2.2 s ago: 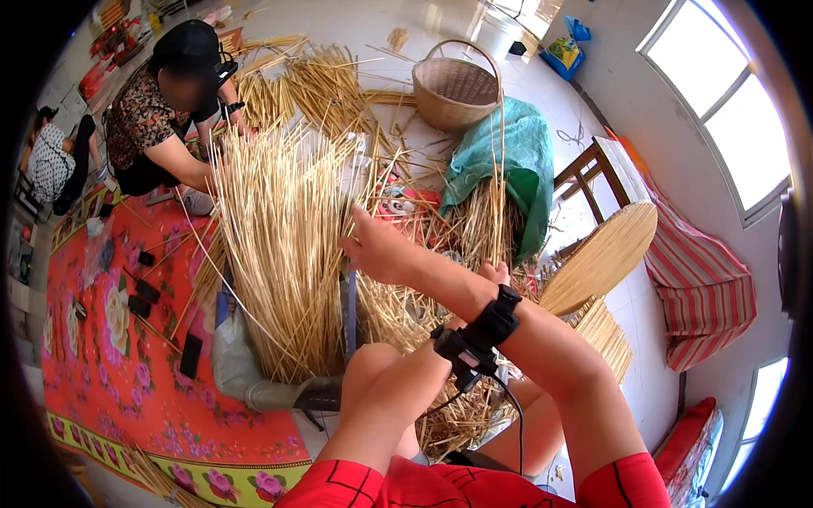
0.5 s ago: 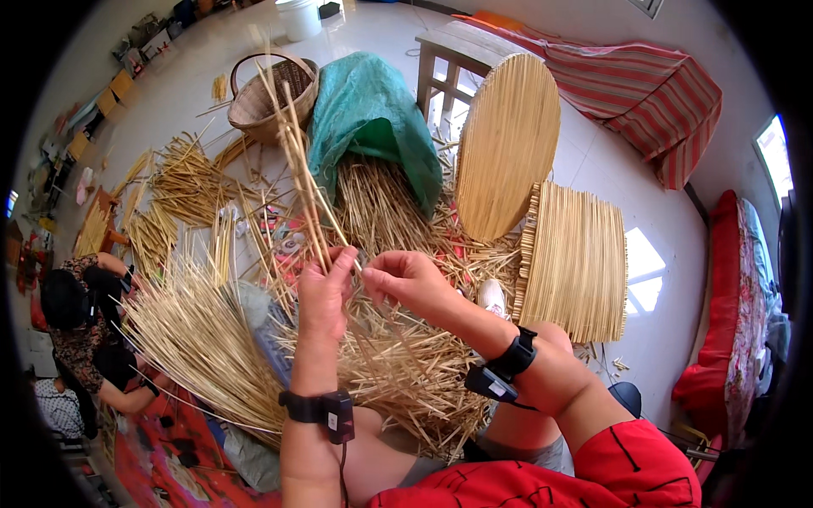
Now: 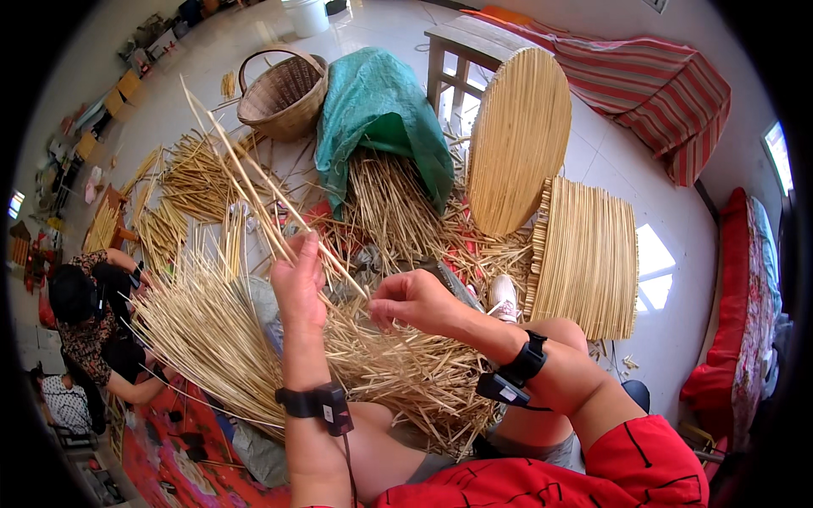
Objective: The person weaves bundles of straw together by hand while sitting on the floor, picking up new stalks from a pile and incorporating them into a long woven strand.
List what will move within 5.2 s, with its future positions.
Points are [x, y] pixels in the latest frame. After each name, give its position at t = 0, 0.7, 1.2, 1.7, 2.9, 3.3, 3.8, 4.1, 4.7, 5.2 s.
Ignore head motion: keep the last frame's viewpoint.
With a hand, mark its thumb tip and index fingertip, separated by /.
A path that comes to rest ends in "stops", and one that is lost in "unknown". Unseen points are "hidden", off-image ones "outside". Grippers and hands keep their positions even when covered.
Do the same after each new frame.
small bunch of straw stalks: [260, 206] [280, 200] [273, 194] [252, 210] [242, 218] [248, 199] [231, 204] [227, 213] [332, 181] [363, 185]
left hand: [315, 236]/[314, 238] [327, 240]/[332, 247] [322, 239]/[325, 243] [306, 237]/[310, 237] [289, 234]/[297, 227] [308, 233]/[308, 230] [301, 231]/[306, 226] [295, 234]/[301, 224] [357, 244]/[378, 244] [392, 259]/[404, 264]
right hand: [373, 308]/[377, 312] [371, 288]/[373, 292] [372, 305]/[373, 306] [371, 304]/[370, 309] [368, 315]/[368, 316] [371, 306]/[372, 303] [370, 309]/[374, 309] [376, 304]/[379, 308] [390, 250]/[383, 248] [403, 233]/[397, 238]

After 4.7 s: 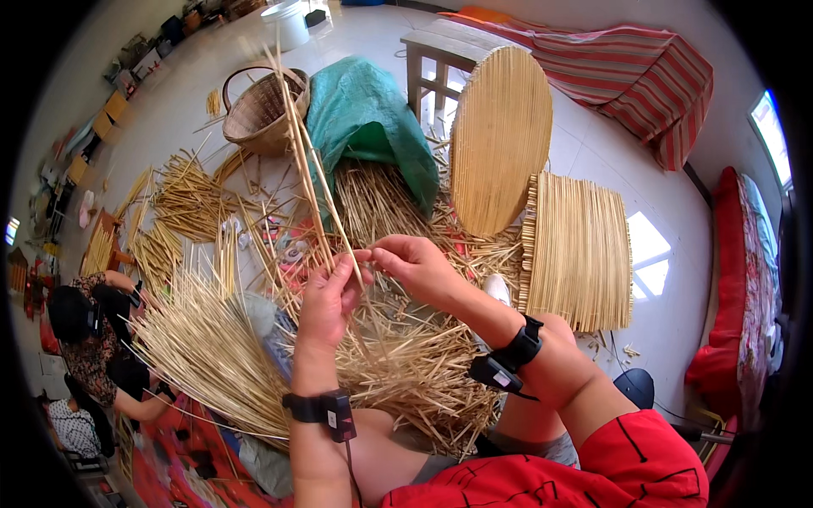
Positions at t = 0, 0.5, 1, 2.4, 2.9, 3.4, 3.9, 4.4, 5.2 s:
small bunch of straw stalks: [313, 197] [343, 199] [339, 204] [351, 207] [342, 210] [340, 209] [336, 206] [338, 206] [323, 206]
single long straw stalk: hidden [376, 214] [375, 200] [388, 205] [384, 206] [386, 205] [380, 202] [371, 201] [358, 196]
left hand: [341, 256]/[361, 255] [376, 268]/[387, 272] [378, 270]/[378, 277] [387, 276]/[387, 282] [383, 277]/[383, 281] [383, 274]/[387, 280] [376, 270]/[386, 272] [374, 272]/[391, 274] [369, 277]/[379, 279]
right hand: [372, 259]/[367, 258] [384, 242]/[379, 248] [383, 250]/[379, 248] [390, 248]/[389, 253] [388, 249]/[386, 250] [388, 257]/[388, 255] [386, 257]/[384, 251] [385, 257]/[383, 256] [414, 295]/[412, 291]

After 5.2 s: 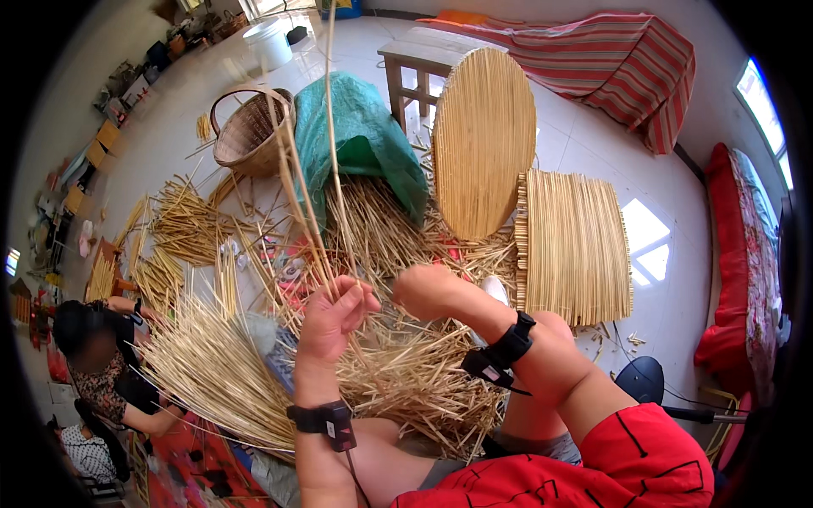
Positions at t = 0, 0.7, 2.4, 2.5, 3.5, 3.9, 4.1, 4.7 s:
small bunch of straw stalks: [309, 222] [298, 221] [320, 221] [320, 221] [319, 221] [318, 222] [304, 224] [329, 224]
single long straw stalk: [342, 210] [337, 227] [356, 214] [356, 214] [352, 214] [354, 215] [353, 214] [372, 218]
left hand: [358, 287]/[367, 288] [349, 273]/[351, 270] [369, 282]/[378, 284] [369, 282]/[378, 283] [374, 281]/[380, 286] [375, 283]/[386, 281] [371, 288]/[383, 285] [378, 286]/[382, 288]
right hand: [406, 302]/[405, 299] [364, 297]/[372, 305] [375, 271]/[372, 267] [375, 270]/[372, 268] [377, 267]/[376, 267] [375, 270]/[375, 273] [373, 268]/[371, 270] [379, 230]/[371, 246]

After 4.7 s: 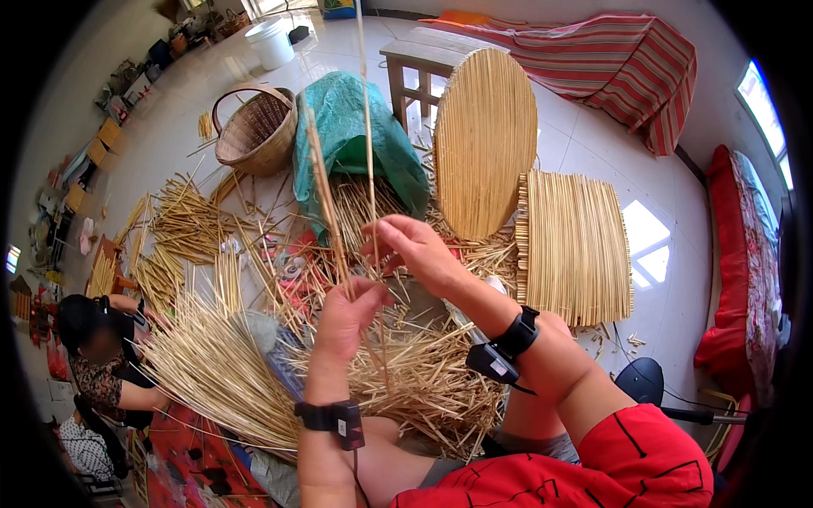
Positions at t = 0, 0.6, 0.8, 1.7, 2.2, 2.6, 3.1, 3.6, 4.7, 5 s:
small bunch of straw stalks: [330, 222] [279, 223] [301, 226] [313, 224] [318, 218] [316, 220] [319, 221] [326, 224] [294, 217] [286, 222]
single long straw stalk: [373, 216] [331, 228] [352, 219] [366, 217] [367, 217] [374, 211] [360, 212] [379, 210] [336, 210] [319, 218]
left hand: [378, 285]/[383, 286] [343, 267]/[348, 262] [358, 272]/[360, 272] [374, 278]/[375, 280] [370, 275]/[376, 276] [374, 274]/[376, 278] [370, 277]/[380, 278] [375, 276]/[387, 278] [350, 265]/[351, 265] [337, 266]/[337, 265]
right hand: [380, 228]/[372, 245] [363, 292]/[367, 304] [373, 267]/[370, 266] [378, 264]/[379, 264] [375, 265]/[375, 260] [378, 262]/[377, 259] [377, 266]/[376, 265] [387, 239]/[384, 242] [539, 137]/[535, 137] [472, 312]/[461, 310]

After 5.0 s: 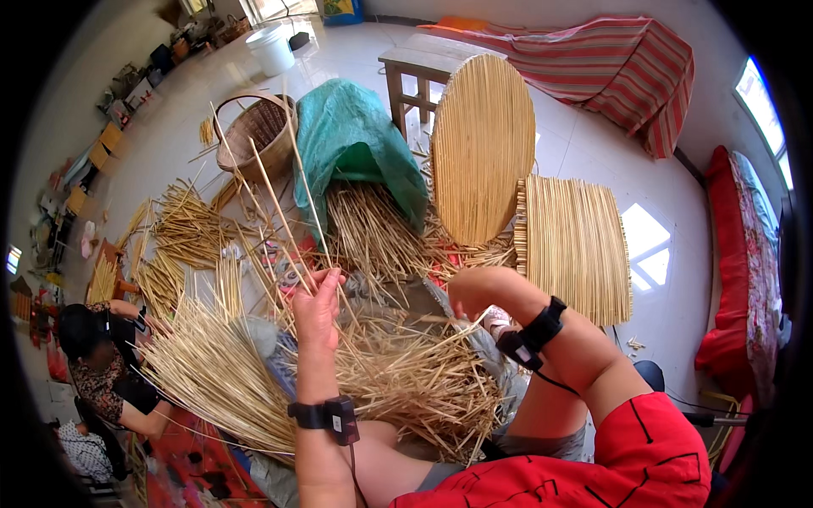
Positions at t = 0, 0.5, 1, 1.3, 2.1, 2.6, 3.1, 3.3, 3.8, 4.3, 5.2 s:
small bunch of straw stalks: [285, 229] [365, 232] [291, 236] [318, 232] [328, 227] [327, 228] [327, 228] [331, 227] [335, 227] [291, 224] [277, 238]
single long straw stalk: [318, 225] [393, 201] [332, 238] [358, 234] [368, 233] [358, 234] [358, 234] [358, 233] [360, 233] [326, 234] [352, 259]
left hand: [335, 272]/[335, 271] [392, 288]/[396, 285] [353, 275]/[356, 272] [372, 278]/[376, 279] [377, 280]/[385, 283] [372, 277]/[383, 287] [370, 277]/[386, 281] [371, 277]/[385, 289] [372, 278]/[387, 283] [340, 273]/[357, 270] [315, 266]/[334, 259]
right hand: [469, 317]/[459, 315] [394, 213]/[392, 217] [370, 291]/[372, 287] [376, 267]/[373, 261] [378, 272]/[378, 269] [372, 272]/[371, 269] [377, 269]/[374, 267] [376, 272]/[375, 267] [378, 268]/[377, 271] [428, 300]/[434, 296] [363, 300]/[370, 306]

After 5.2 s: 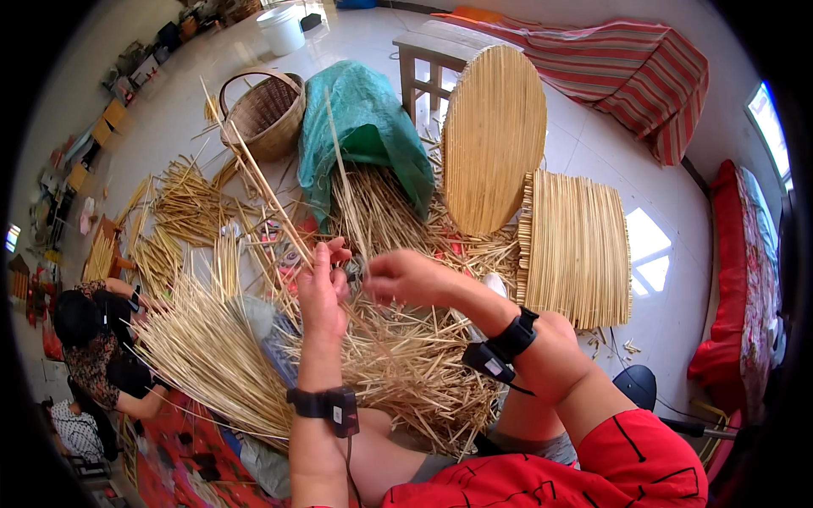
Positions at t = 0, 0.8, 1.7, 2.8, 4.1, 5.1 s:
small bunch of straw stalks: [282, 216] [174, 254] [143, 322] [229, 240] [346, 227] [377, 203]
single long straw stalk: [358, 241] [425, 181] [255, 354] hidden hidden hidden
left hand: [319, 247]/[339, 241] [194, 279]/[201, 269] [133, 316]/[135, 320] [253, 253]/[266, 245] [329, 264]/[342, 262] [372, 273]/[374, 278]
right hand: [368, 285]/[374, 291] [444, 158]/[435, 162] [257, 355]/[264, 357] [390, 358]/[405, 341] [355, 264]/[339, 271] [370, 239]/[374, 247]

